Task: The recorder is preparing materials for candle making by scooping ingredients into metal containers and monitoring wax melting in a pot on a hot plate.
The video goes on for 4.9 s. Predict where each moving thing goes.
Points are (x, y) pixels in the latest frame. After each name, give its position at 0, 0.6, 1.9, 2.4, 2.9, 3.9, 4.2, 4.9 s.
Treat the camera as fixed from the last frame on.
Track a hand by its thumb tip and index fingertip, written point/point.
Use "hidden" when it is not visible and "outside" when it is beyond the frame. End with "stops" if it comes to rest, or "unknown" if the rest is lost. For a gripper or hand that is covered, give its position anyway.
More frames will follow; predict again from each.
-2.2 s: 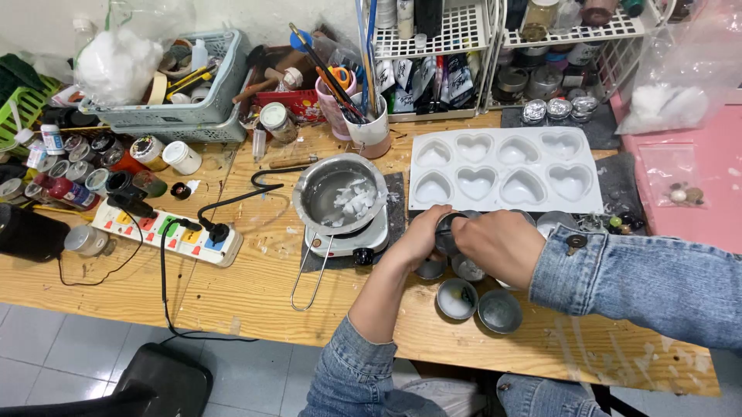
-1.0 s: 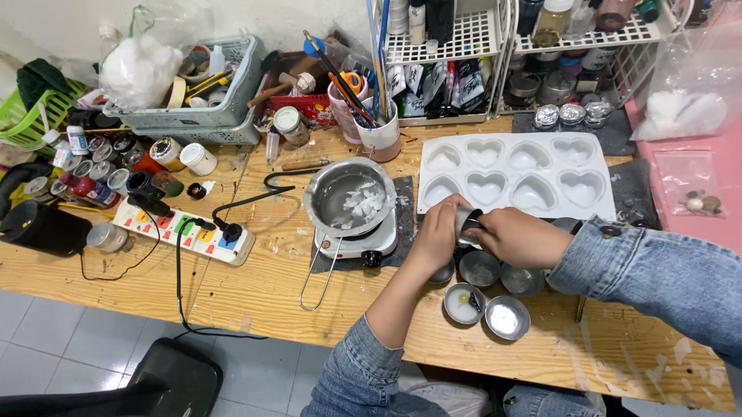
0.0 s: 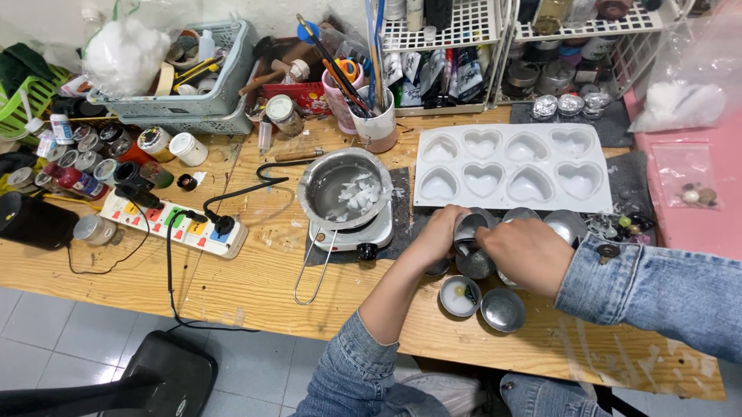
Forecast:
small metal cup: (468, 231) (459, 207) (467, 203) (462, 212) (464, 226) (471, 226) stops
metal spoon: (472, 241) (486, 219) (511, 182) (479, 207) hidden hidden hidden (493, 231)
left hand: (455, 206)/(473, 223) (436, 192)/(461, 211) (441, 192)/(471, 181) (439, 190)/(463, 200) (447, 197)/(472, 213) (454, 205)/(473, 218) (460, 207)/(480, 216) (452, 213)/(479, 205)
right hand: (499, 249)/(492, 241) (470, 213)/(485, 234) (525, 193)/(516, 176) (512, 220)/(493, 199) (495, 225)/(496, 217) (499, 236)/(498, 234) (499, 238)/(503, 240) (474, 226)/(480, 252)

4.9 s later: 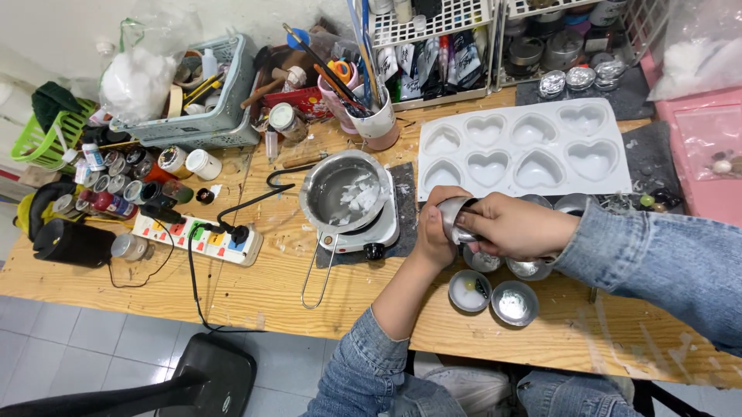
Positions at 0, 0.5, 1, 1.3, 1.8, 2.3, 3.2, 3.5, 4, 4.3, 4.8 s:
small metal cup: (457, 219) (462, 219) (447, 202) (439, 194) (446, 204) (464, 208) (469, 220) (470, 220) (470, 217) (475, 215) (458, 194)
metal spoon: (478, 222) (495, 234) (392, 174) (361, 162) (474, 178) (483, 201) (472, 219) (468, 224) (477, 219) (479, 210) (483, 192)
left hand: (432, 209)/(462, 198) (453, 238)/(462, 201) (414, 194)/(442, 186) (414, 184)/(440, 168) (412, 181)/(456, 189) (435, 187)/(470, 192) (456, 191)/(479, 210) (459, 192)/(489, 207) (455, 191)/(479, 208) (461, 193)/(478, 200) (429, 186)/(457, 189)
right hand: (458, 219)/(468, 245) (477, 223)/(488, 247) (370, 167)/(413, 198) (351, 181)/(367, 161) (489, 192)/(468, 173) (498, 212)/(499, 204) (502, 215)/(500, 209) (497, 229)/(501, 225) (506, 228)/(500, 224) (482, 225)/(502, 242) (455, 183)/(472, 207)

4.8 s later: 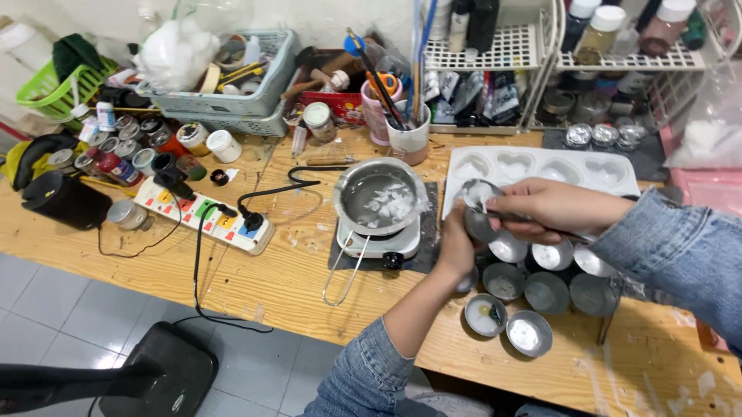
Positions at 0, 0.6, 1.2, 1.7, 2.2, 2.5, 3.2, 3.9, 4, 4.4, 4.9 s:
small metal cup: (481, 217) (488, 219) (495, 234) (491, 249) (502, 250) (505, 247) (500, 234) (504, 232) (502, 229) (499, 221) (493, 219)
metal spoon: (516, 217) (414, 161) (509, 224) (499, 248) (506, 252) (514, 260) (551, 273) (536, 268) (537, 268) (545, 268) (542, 264)
left hand: (455, 203)/(480, 211) (463, 199)/(490, 205) (475, 204)/(504, 241) (489, 220)/(501, 246) (492, 223)/(493, 241) (498, 222)/(502, 235) (486, 239)/(509, 217) (490, 211)/(512, 218) (488, 211)/(510, 213) (476, 215)/(500, 200) (470, 220)/(490, 200)
right hand: (490, 203)/(502, 228) (413, 179)/(429, 159) (555, 232)/(536, 206) (532, 244)/(538, 237) (528, 264)/(526, 260) (505, 258)/(520, 276) (511, 243)/(515, 267) (499, 244)/(508, 269) (501, 240)/(506, 262) (503, 233)/(508, 249) (498, 229)/(502, 246)

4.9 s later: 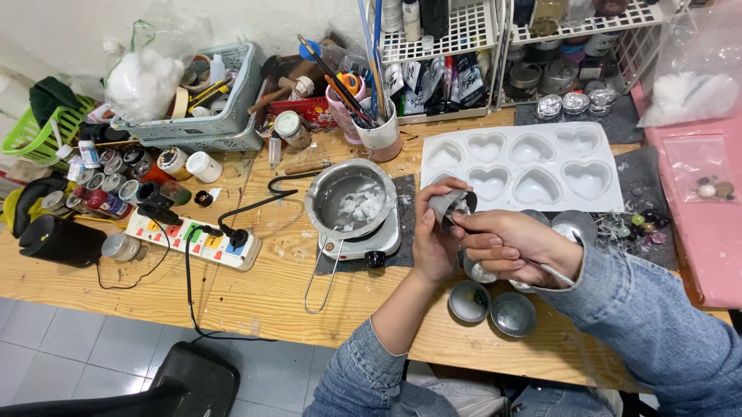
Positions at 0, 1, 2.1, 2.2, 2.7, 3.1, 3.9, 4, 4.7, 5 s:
small metal cup: (452, 210) (466, 220) (468, 214) (474, 216) (466, 235) (466, 237) (458, 215) (460, 214) (464, 218) (465, 219)
metal spoon: (508, 247) (514, 250) (517, 247) (486, 222) (473, 230) (475, 238) (358, 171) (356, 172) (362, 165) (362, 167)
left hand: (429, 213)/(448, 191) (446, 202)/(471, 203) (452, 200)/(477, 193) (454, 197)/(475, 198) (454, 206)/(468, 228) (457, 213)/(472, 227) (434, 185)/(464, 204) (438, 187)/(465, 209) (442, 192)/(466, 214) (443, 197)/(468, 202)
right hand: (462, 218)/(467, 235) (471, 230)/(480, 250) (477, 221)/(484, 242) (478, 220)/(487, 236) (474, 236)/(489, 240) (473, 247)/(490, 249) (360, 189)/(379, 165) (358, 189)/(377, 163) (352, 192)/(370, 161) (355, 193)/(373, 157)

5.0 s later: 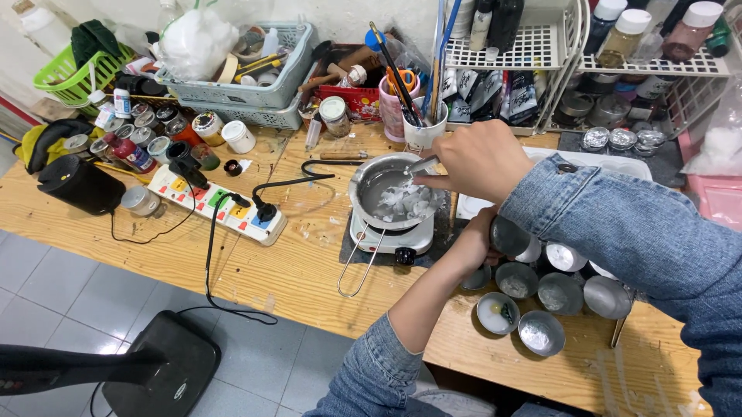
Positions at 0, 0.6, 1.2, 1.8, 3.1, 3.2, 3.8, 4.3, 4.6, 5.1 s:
small metal cup: (509, 235) (510, 234) (513, 237) (504, 235) (505, 228) (506, 231) (501, 251) (500, 253) (507, 245) (519, 237)
metal spoon: (427, 163) (427, 164) (434, 162) (509, 144) (516, 221) (518, 230) (510, 248) (501, 259) (518, 237) (520, 229)
left hand: (490, 209)/(514, 219) (494, 206)/(514, 229) (495, 208)/(512, 225) (488, 201)/(521, 225) (482, 215)/(509, 209) (485, 212)/(513, 218) (499, 219)/(525, 237) (501, 226)/(511, 247) (501, 218)/(504, 245) (501, 214)/(523, 226)
right hand: (417, 187)/(438, 156) (418, 186)/(438, 154) (420, 183)/(469, 161) (527, 158)/(527, 143) (520, 232)/(530, 236) (531, 242)/(535, 244) (541, 272)/(534, 258) (541, 271)/(541, 259) (559, 242)/(547, 224) (560, 229)/(551, 213)

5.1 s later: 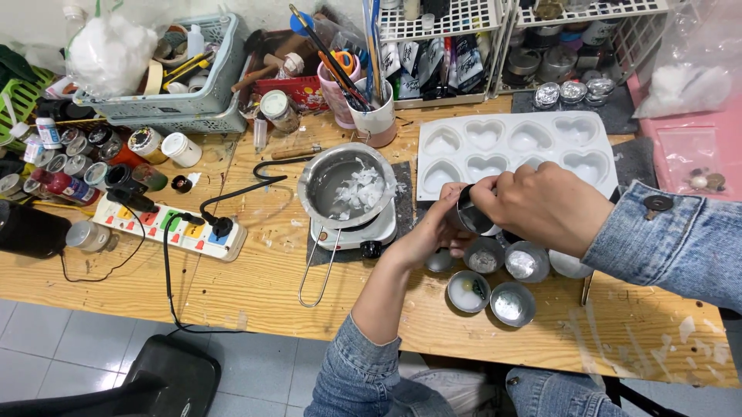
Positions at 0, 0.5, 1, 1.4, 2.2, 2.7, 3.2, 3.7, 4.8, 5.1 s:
small metal cup: (473, 211) (457, 210) (461, 218) (470, 220) (461, 198) (463, 201) (455, 200) (470, 208) (479, 226) (478, 225)
metal spoon: (470, 204) (466, 206) (466, 219) (483, 215) (391, 146) (362, 154) (382, 143) (493, 202) (487, 224) (485, 228)
left hand: (451, 190)/(476, 198) (441, 186)/(467, 212) (441, 190)/(463, 210) (454, 193)/(469, 207) (426, 182)/(460, 184) (429, 181)/(463, 177) (425, 182)/(464, 189) (447, 186)/(484, 213) (463, 200)/(473, 225) (460, 200)/(476, 213)
right hand: (508, 198)/(497, 183) (501, 204)/(501, 194) (486, 227)/(488, 225) (473, 225)/(491, 249) (392, 155)/(410, 160) (353, 170)/(388, 152) (381, 159)/(395, 139) (547, 201)/(502, 177) (504, 239)/(498, 230) (482, 235)/(485, 233)

